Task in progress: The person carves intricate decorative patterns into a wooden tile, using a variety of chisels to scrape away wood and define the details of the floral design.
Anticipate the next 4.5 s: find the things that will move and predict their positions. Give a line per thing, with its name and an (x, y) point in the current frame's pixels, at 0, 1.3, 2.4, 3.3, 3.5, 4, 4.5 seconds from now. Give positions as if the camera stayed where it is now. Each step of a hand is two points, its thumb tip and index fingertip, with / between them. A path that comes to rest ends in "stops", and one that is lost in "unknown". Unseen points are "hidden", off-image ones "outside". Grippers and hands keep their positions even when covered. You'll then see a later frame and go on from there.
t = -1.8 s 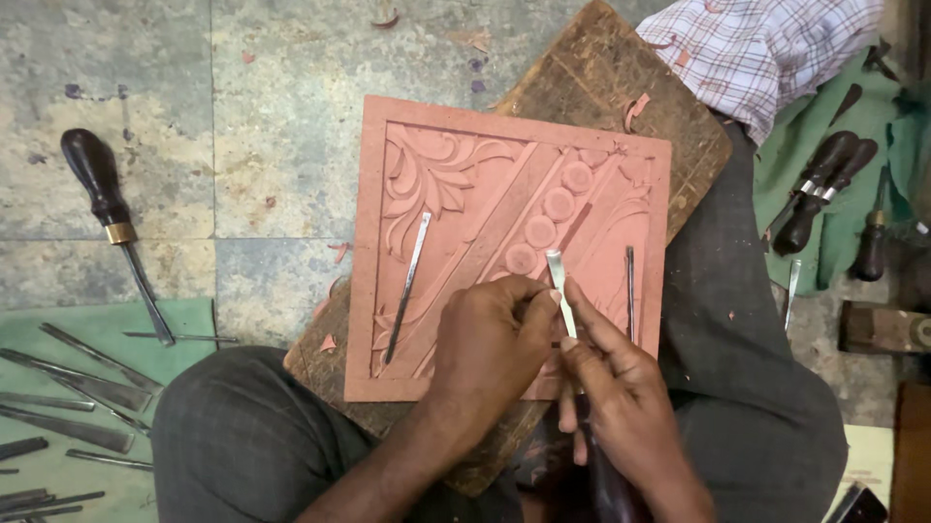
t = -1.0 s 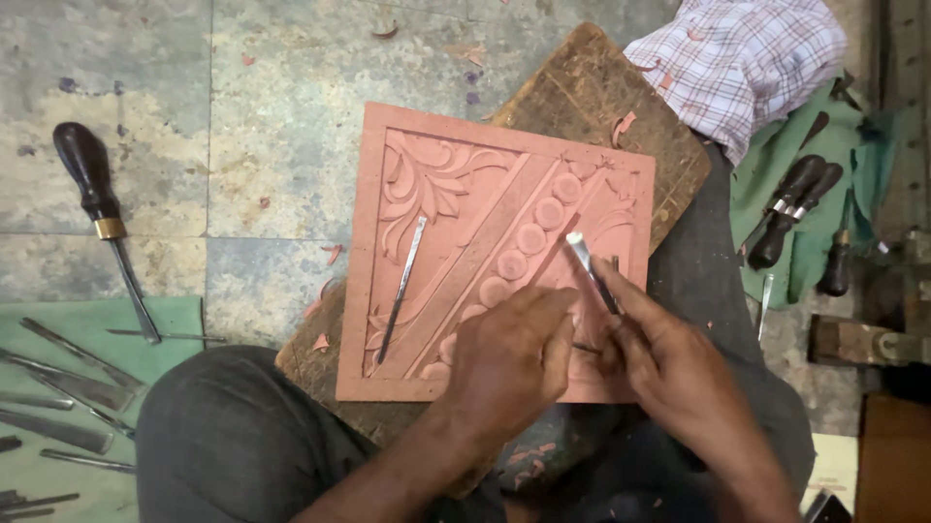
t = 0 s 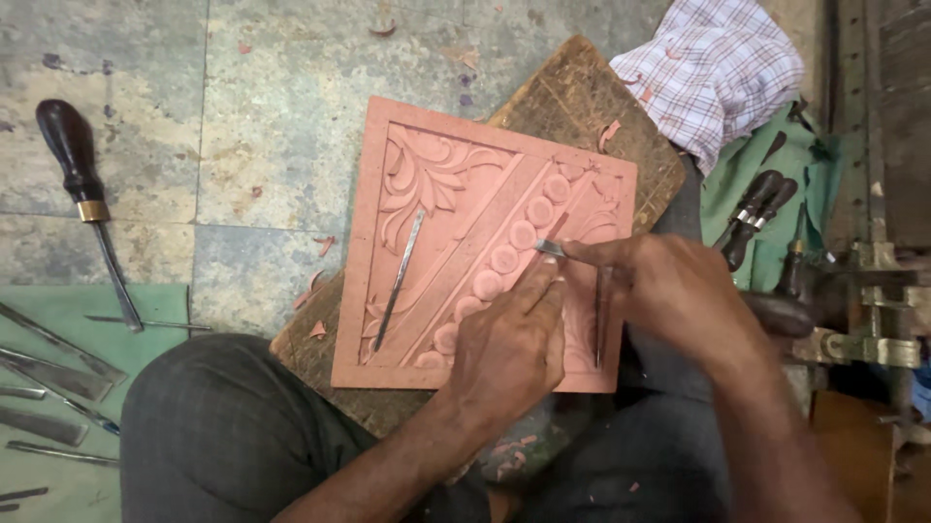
wide chisel with dark wooden handle and brass ferrule: (669, 288) (679, 202) (528, 426) (465, 454) (458, 474) (444, 487) (434, 487)
small thin pointed steel chisel: hidden hidden (566, 308) (553, 297) (555, 297) (588, 271) (562, 281)
left hand: (555, 320)/(559, 288) (565, 320)/(568, 275) (560, 304)/(561, 333) (531, 346)/(513, 362) (532, 370)/(505, 393) (540, 381)/(517, 414) (539, 388)/(518, 416)
right hand: (590, 283)/(586, 261) (667, 213)/(613, 179) (558, 334)/(573, 310) (546, 298)/(552, 286) (542, 298)/(547, 281) (594, 285)/(590, 271) (550, 278)/(544, 254)

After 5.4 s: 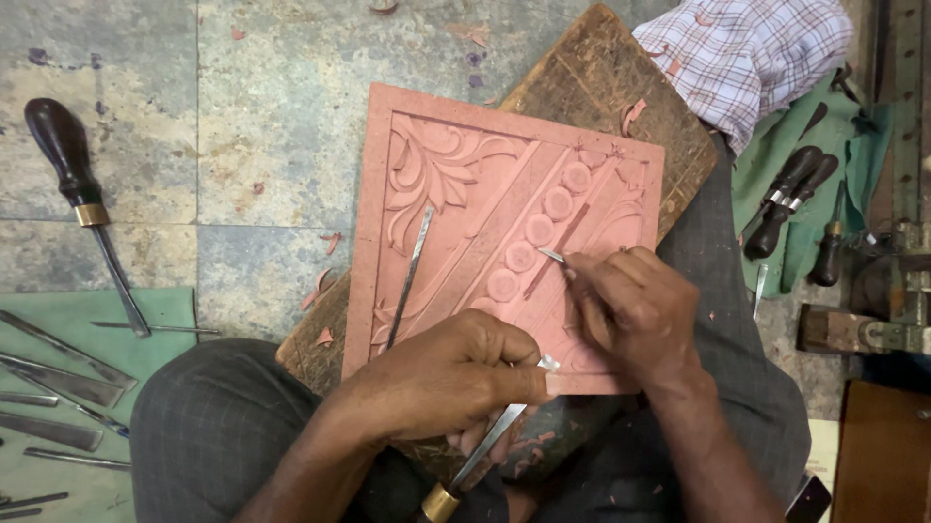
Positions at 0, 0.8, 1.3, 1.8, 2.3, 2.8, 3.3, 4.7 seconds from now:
small thin pointed steel chisel: (582, 275) (571, 266) (572, 270) (580, 272) (571, 270) (595, 259) (571, 274) (556, 294)
thin dark steel chisel: (638, 275) (638, 275) (638, 275) (638, 275) (628, 248) (611, 323) (631, 272) (636, 312)
left hand: (543, 392)/(529, 418) (551, 399)/(535, 425) (556, 404)/(536, 431) (557, 404)/(539, 432) (560, 403)/(540, 433) (561, 408)/(545, 433) stops
right hand: (572, 274)/(573, 259) (561, 266)/(554, 248) (561, 267)/(564, 251) (567, 269)/(571, 255) (558, 264)/(559, 250) (585, 264)/(576, 242) (559, 267)/(558, 250) (544, 283)/(550, 260)

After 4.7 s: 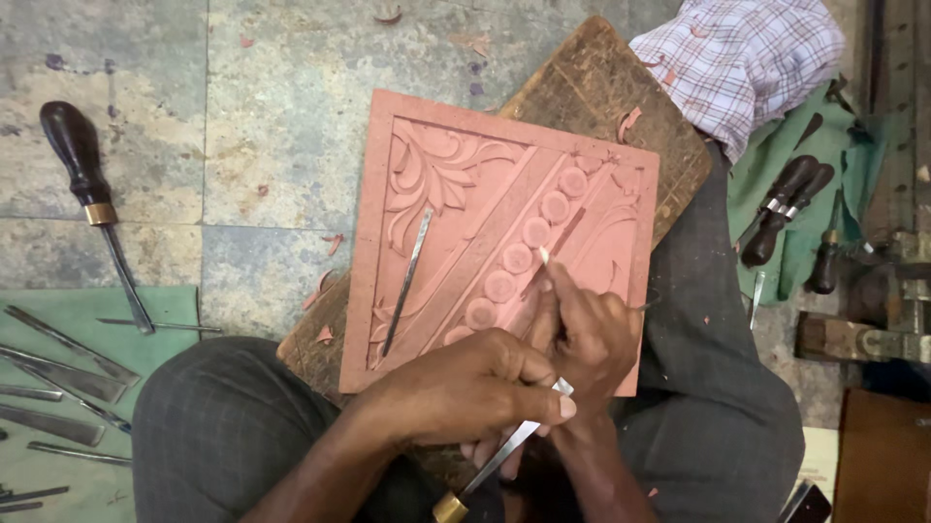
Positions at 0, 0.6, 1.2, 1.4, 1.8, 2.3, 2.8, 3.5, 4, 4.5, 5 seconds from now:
wide chisel with dark wooden handle and brass ferrule: (454, 504) (493, 477) (557, 390) (603, 356) (619, 358) (593, 345) (593, 346) (618, 342) (629, 334) (703, 284) (654, 312)
small thin pointed steel chisel: (560, 295) (635, 266) (606, 286) stops
thin dark steel chisel: (637, 312) (615, 314) stops
left hand: (563, 410)/(546, 433) (569, 399)/(558, 425) (563, 276)/(559, 309) (595, 246)/(585, 281) (575, 287)/(577, 269) (553, 305)/(573, 260) (554, 309)/(569, 258) (554, 330)/(584, 264) (548, 333)/(580, 260) (535, 350)/(579, 261) (537, 343)/(585, 248)
right hand: (548, 285)/(554, 262) (610, 264)/(615, 233) (596, 304)/(593, 275) (611, 355)/(595, 302) (615, 326)/(585, 301) (581, 301)/(569, 246) (575, 295)/(563, 246) (597, 286)/(585, 238) (599, 276)/(580, 241) (658, 235)/(619, 187) (611, 261)/(586, 238)

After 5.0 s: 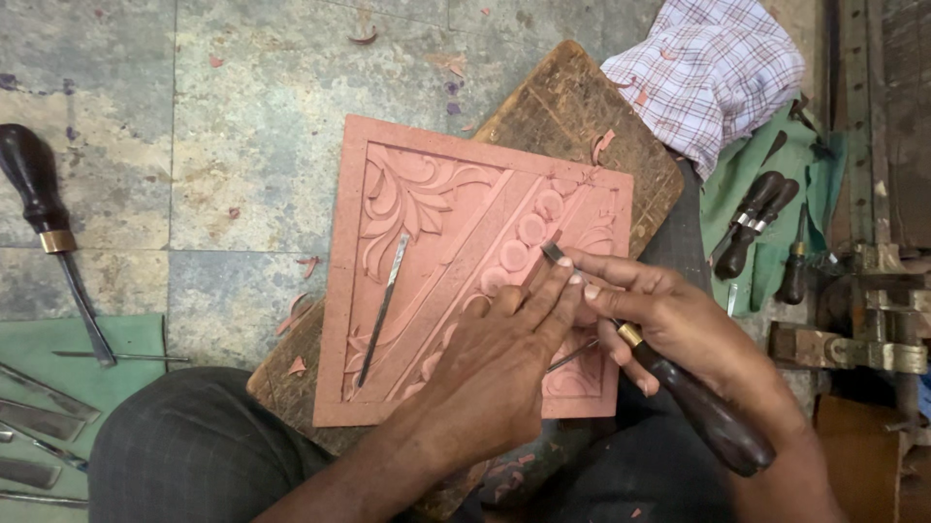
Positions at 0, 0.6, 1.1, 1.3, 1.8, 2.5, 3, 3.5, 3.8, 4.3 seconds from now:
wide chisel with dark wooden handle and brass ferrule: (636, 340) (704, 301) (554, 376) (557, 373) (608, 373) (541, 362) (580, 375) (599, 349) (575, 355) (576, 355)
left hand: (519, 375)/(565, 277) (521, 347)/(543, 311) (525, 339)/(539, 286) (526, 330)/(540, 291) (524, 326)/(541, 300) (508, 303)/(502, 291) (507, 301)/(508, 285) (561, 338)/(565, 303) (548, 328)/(559, 304) (538, 326)/(552, 311)
right hand: (592, 290)/(567, 263) (665, 242)/(615, 185) (549, 326)/(541, 281) (550, 318)/(540, 275) (612, 310)/(604, 260) (539, 306)/(527, 267) (576, 324)/(578, 268) (587, 315)/(588, 260) (573, 320)/(574, 272) (573, 315)/(571, 269)

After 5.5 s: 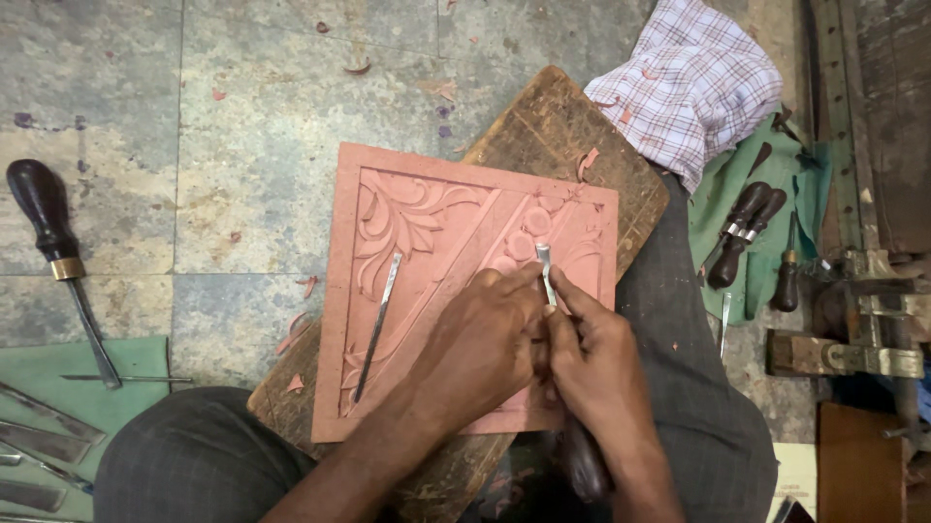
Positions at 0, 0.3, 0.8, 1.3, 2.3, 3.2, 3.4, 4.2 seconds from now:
wide chisel with dark wooden handle and brass ferrule: (563, 363) (560, 352) (608, 324) (597, 324) (600, 317) (636, 296) (625, 300) hidden
left hand: (517, 326)/(524, 326) (515, 328)/(523, 330) (524, 287)/(529, 269) (548, 297)/(556, 272) (572, 261)/(551, 255) (546, 303)/(555, 284) (546, 306)/(559, 285) (283, 151)/(281, 145)
right hand: (552, 314)/(548, 269) (549, 297)/(540, 260) (601, 280)/(603, 238) (582, 287)/(577, 239) (594, 268)/(588, 232) (626, 273)/(612, 224) (610, 270)/(590, 230) (641, 290)/(643, 251)

